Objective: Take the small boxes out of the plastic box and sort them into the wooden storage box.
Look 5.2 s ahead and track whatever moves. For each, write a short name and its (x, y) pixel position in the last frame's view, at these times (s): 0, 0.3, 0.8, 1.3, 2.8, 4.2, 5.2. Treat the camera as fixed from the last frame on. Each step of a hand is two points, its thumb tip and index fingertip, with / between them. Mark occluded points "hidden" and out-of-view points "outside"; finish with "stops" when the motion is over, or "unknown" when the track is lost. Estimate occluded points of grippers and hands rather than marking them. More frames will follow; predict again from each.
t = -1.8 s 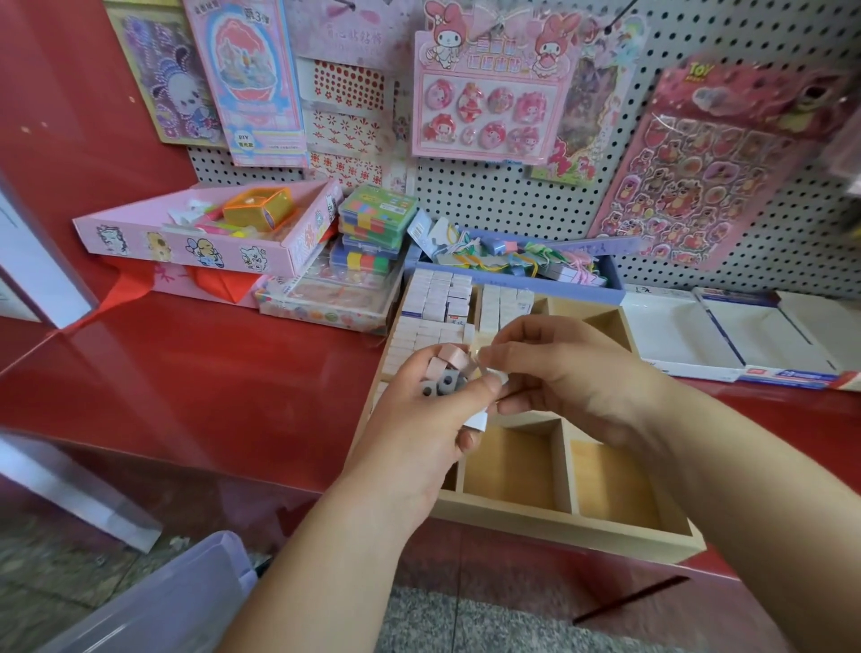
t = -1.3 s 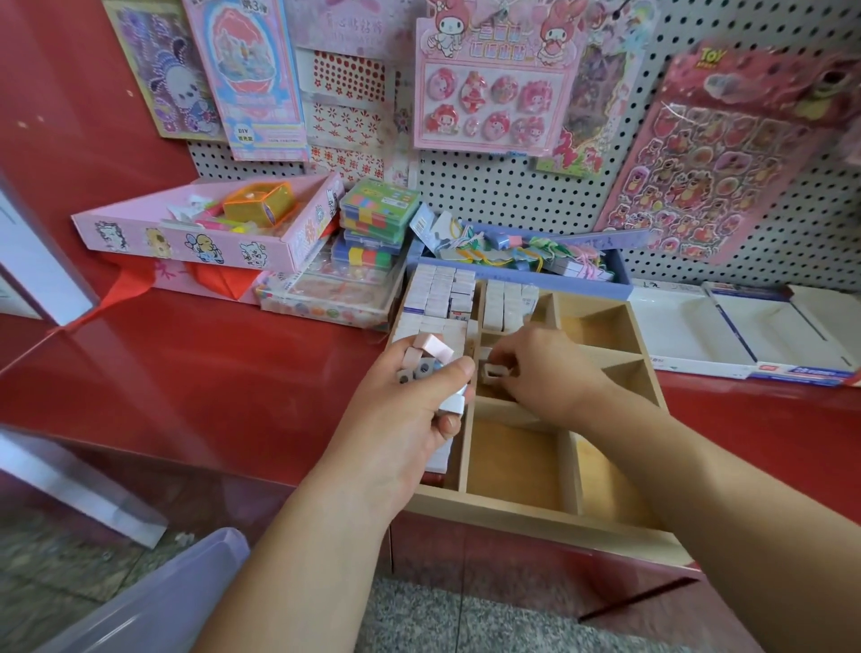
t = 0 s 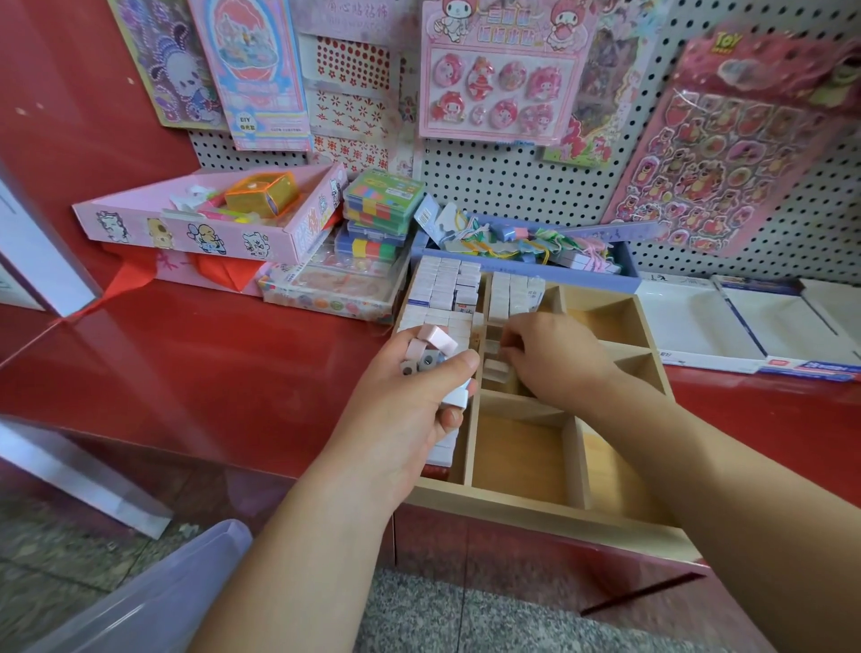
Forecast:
handful of small pencil sharpeners: (433, 358) (434, 357) (436, 357) (456, 370) (418, 363) (428, 364) (438, 364)
pink pencil sharpener: (439, 338) (439, 337) (441, 339) (461, 342) (489, 449) (486, 421) (489, 420)
white pencil sharpener: hidden hidden hidden hidden (446, 401) (453, 402) (484, 396)
left hand: (480, 355)/(463, 332) (479, 353)/(463, 330) (481, 355)/(465, 334) (511, 363)/(493, 332) (467, 358)/(445, 322) (475, 362)/(455, 328) (495, 357)/(468, 333)
right hand: (507, 342)/(505, 349) (496, 366)/(496, 363) (499, 368)/(500, 364) (454, 342)/(487, 356) (491, 454)/(486, 450) (484, 427)/(482, 423) (468, 406)/(488, 401)

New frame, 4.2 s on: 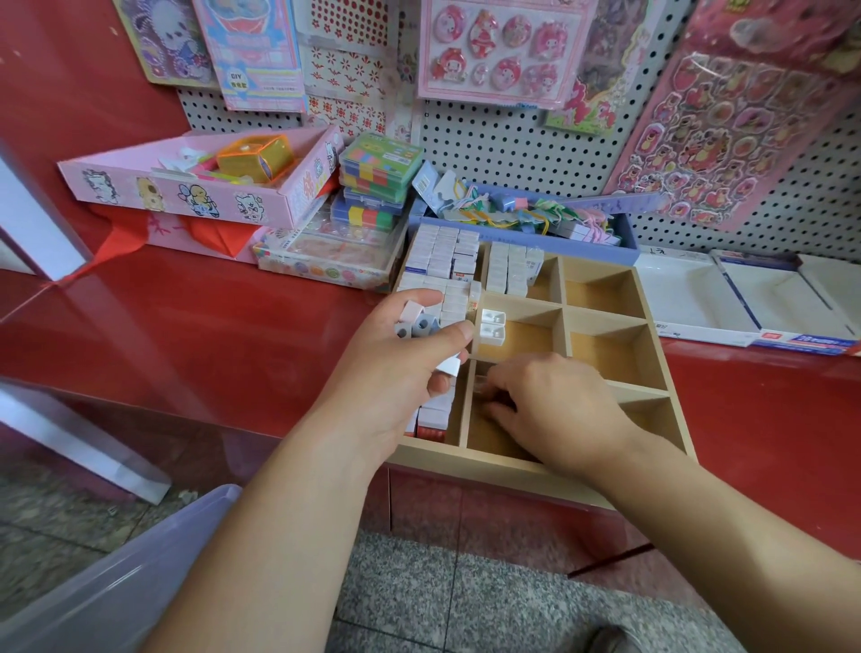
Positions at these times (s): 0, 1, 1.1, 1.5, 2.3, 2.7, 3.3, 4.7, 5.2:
handful of small pencil sharpeners: (425, 327) (435, 328) (433, 324) (417, 321) (414, 318) (418, 319) (433, 321) stops
white pencil sharpener: (449, 365) (481, 359) (479, 358) (508, 333) (498, 340) (488, 346) (492, 343) hidden (493, 340)
light blue pencil sharpener: hidden hidden hidden hidden hidden hidden (464, 330) (495, 319) (505, 306)
light blue pencil sharpener: hidden hidden hidden (425, 324) (424, 321) (427, 320) (441, 320) (457, 318) (453, 319)
pink pencil sharpener: hidden (430, 313) (426, 309) (410, 312) (407, 309) (410, 308) (424, 311) (434, 321) (428, 322)
left hand: (472, 326)/(452, 292) (492, 320)/(466, 297) (486, 318)/(463, 296) (471, 308)/(447, 294) (471, 310)/(447, 290) (478, 316)/(449, 293) (478, 345)/(462, 297) (478, 330)/(472, 309) (474, 330)/(466, 309)
right hand: (480, 392)/(477, 390) (465, 368)/(485, 365) (476, 358)/(492, 359) (513, 345)/(518, 324) (500, 343)/(498, 327) (498, 346)/(482, 341) (495, 349)/(509, 340) (511, 320)/(510, 306) (510, 313)/(503, 299)

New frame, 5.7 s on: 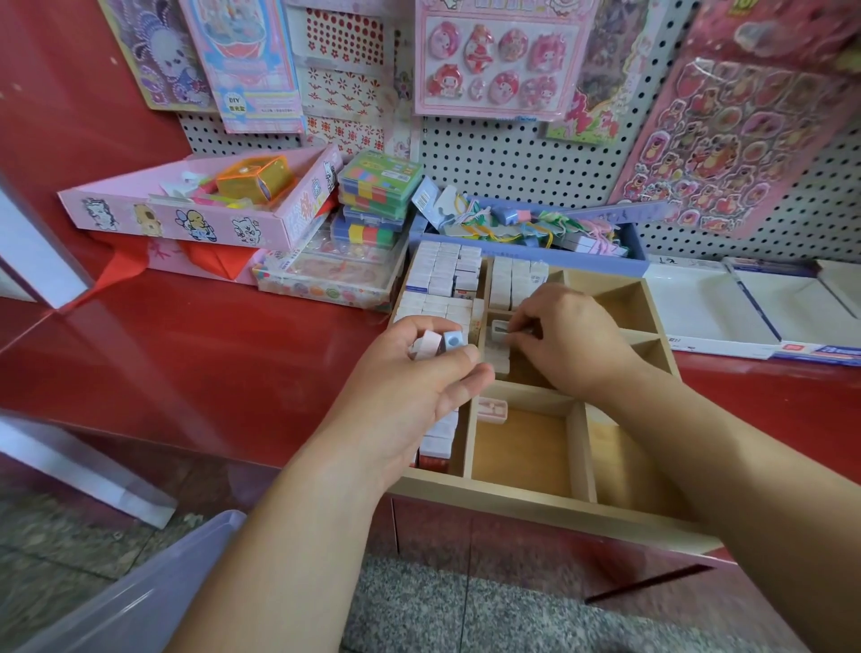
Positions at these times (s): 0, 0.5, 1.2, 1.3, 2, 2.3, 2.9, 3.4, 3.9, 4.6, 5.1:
handful of small pencil sharpeners: (439, 345) (433, 346) (432, 344) (431, 344) (433, 344) (442, 346) (435, 347) (438, 343) (443, 343) (460, 349) (456, 354)
light blue pencil sharpener: (502, 330) (498, 364) (499, 371) (499, 374) (496, 374) (500, 376) (500, 376) (500, 376) (500, 376) hidden hidden
light blue pencil sharpener: (453, 341) (449, 342) (449, 340) (449, 340) (450, 340) (465, 344) (519, 307) (500, 327) (517, 338) stops
white pencil sharpener: hidden hidden hidden hidden hidden hidden hidden hidden hidden (490, 359) (524, 350)
pink pencil sharpener: (426, 345) (423, 346) (424, 344) (423, 345) (426, 344) (441, 344) (436, 335) (436, 331) (440, 339) (459, 345) (454, 339)
left hand: (472, 353)/(467, 330) (469, 354)/(463, 332) (469, 353)/(460, 329) (468, 354)/(460, 330) (472, 355)/(463, 330) (480, 357)/(479, 333) (465, 337)/(467, 323) (464, 357)/(467, 322) (475, 362)/(471, 328) (490, 377)/(498, 344) (478, 357)/(483, 337)
right hand: (506, 334)/(508, 332) (502, 364)/(509, 367) (503, 365)/(500, 370) (506, 369)/(503, 372) (507, 359)/(491, 377) (486, 358)/(470, 340) (518, 310)/(519, 307) (499, 329)/(496, 324) (519, 336)/(519, 334) (495, 367)/(495, 357) (531, 332)/(536, 339)

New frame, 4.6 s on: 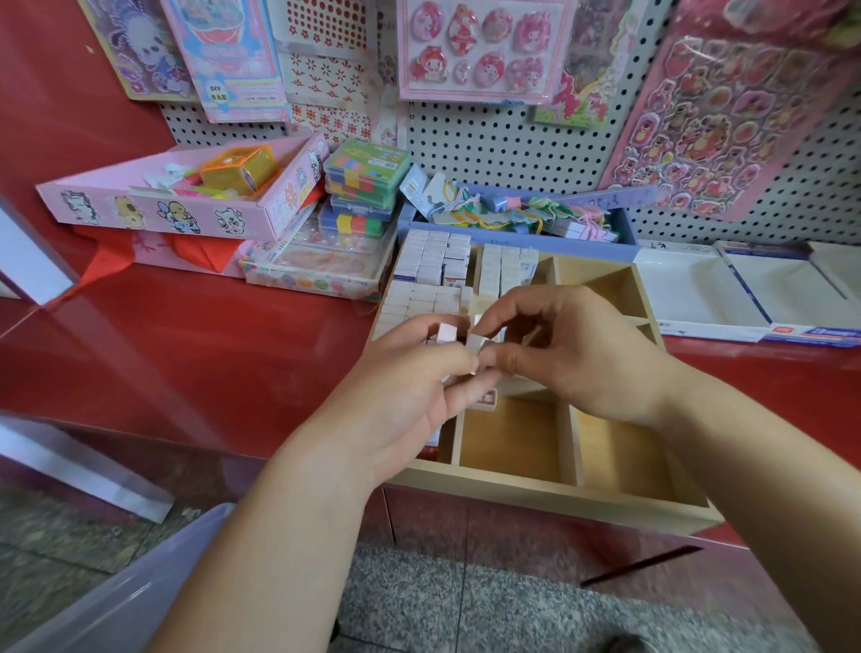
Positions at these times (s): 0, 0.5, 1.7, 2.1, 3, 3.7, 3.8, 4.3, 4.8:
handful of small pencil sharpeners: (447, 337) (442, 342) (435, 330) (448, 318) hidden hidden hidden hidden hidden
white pencil sharpener: (476, 346) (513, 337) (512, 344) (512, 344) (512, 344) (512, 344) (512, 344) (512, 344) hidden
white pencil sharpener: hidden (451, 362) (487, 330) (516, 357) hidden hidden hidden hidden hidden
pink pencil sharpener: (445, 333) (440, 327) (435, 327) (451, 315) (496, 375) (482, 411) (482, 423) (483, 419) (459, 442)
left hand: (477, 364)/(485, 330) (465, 344)/(470, 324) (460, 331)/(465, 325) (457, 326)/(473, 315) (464, 361)/(470, 343) (294, 375)/(310, 367) (274, 400)/(294, 393) (192, 615)/(208, 610) outside
right hand: (482, 354)/(482, 343) (520, 319)/(525, 326) (500, 325)/(503, 319) (516, 339)/(519, 344) (501, 394)/(503, 377) (478, 428)/(477, 418) (477, 428)/(478, 414) (484, 429)/(485, 423) outside/(249, 629)

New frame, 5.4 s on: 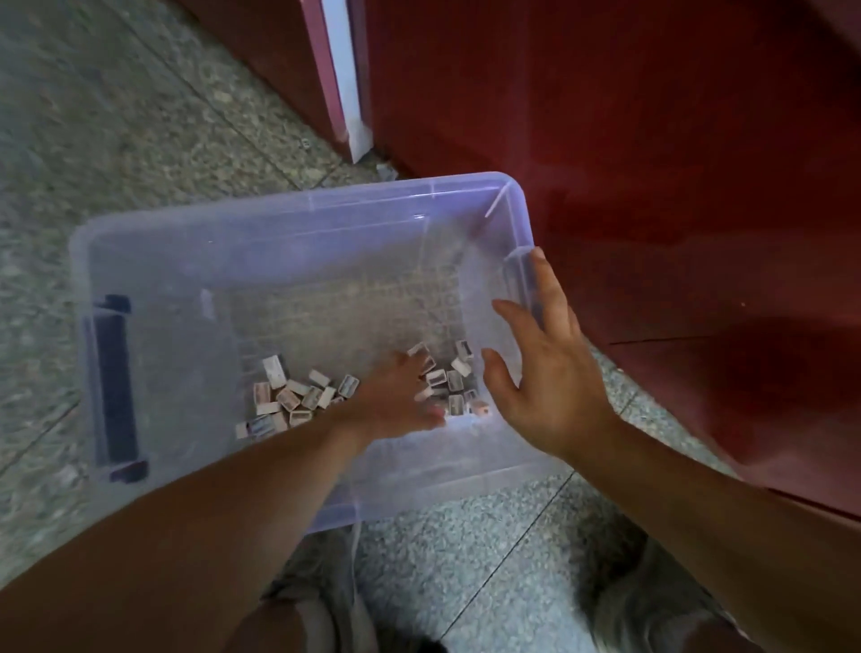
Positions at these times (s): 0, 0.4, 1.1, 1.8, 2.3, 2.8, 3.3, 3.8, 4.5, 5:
handful of small pencil sharpeners: (451, 390) (467, 395) (472, 388) (476, 381) (476, 381) (473, 376) (463, 366) outside hidden hidden
left hand: (441, 421)/(423, 350) (489, 422)/(467, 375) (488, 419)/(480, 378) (488, 410)/(487, 381) (496, 420)/(490, 384) (492, 406)/(488, 370) (496, 389)/(482, 340) unknown
right hand: (487, 350)/(492, 306) (495, 345)/(496, 307) (498, 343)/(494, 307) (501, 344)/(493, 310) (501, 345)/(493, 311) (511, 340)/(496, 308) (564, 327)/(541, 294) unknown

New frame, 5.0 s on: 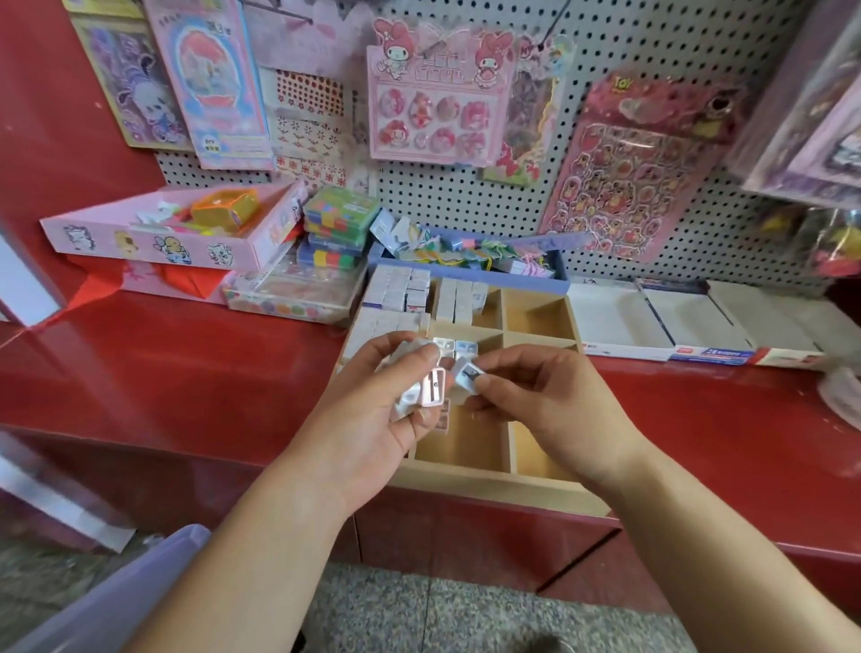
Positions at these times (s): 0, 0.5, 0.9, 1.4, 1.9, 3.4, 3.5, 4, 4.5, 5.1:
handful of small pencil sharpeners: (418, 377) (400, 371) (401, 356) (403, 358) (426, 361) (394, 351) (392, 351) (403, 357) (412, 361) (394, 352)
white pencil sharpener: hidden hidden hidden hidden hidden hidden hidden (426, 337) (437, 344) (444, 354)
left hand: (441, 355)/(427, 340) (428, 344)/(406, 327) (424, 334)/(408, 320) (432, 337)/(412, 321) (467, 363)/(448, 335) (422, 336)/(409, 319) (420, 336)/(407, 318) (435, 348)/(425, 330) (441, 349)/(433, 331) (419, 332)/(409, 323)
right hand: (482, 381)/(476, 375) (483, 385)/(490, 384) (474, 367)/(474, 370) (475, 369)/(468, 379) (445, 333)/(440, 347) (446, 333)/(450, 337) (447, 334)/(448, 338) (430, 346)/(411, 335) (446, 362)/(434, 358) (467, 352)/(449, 345)

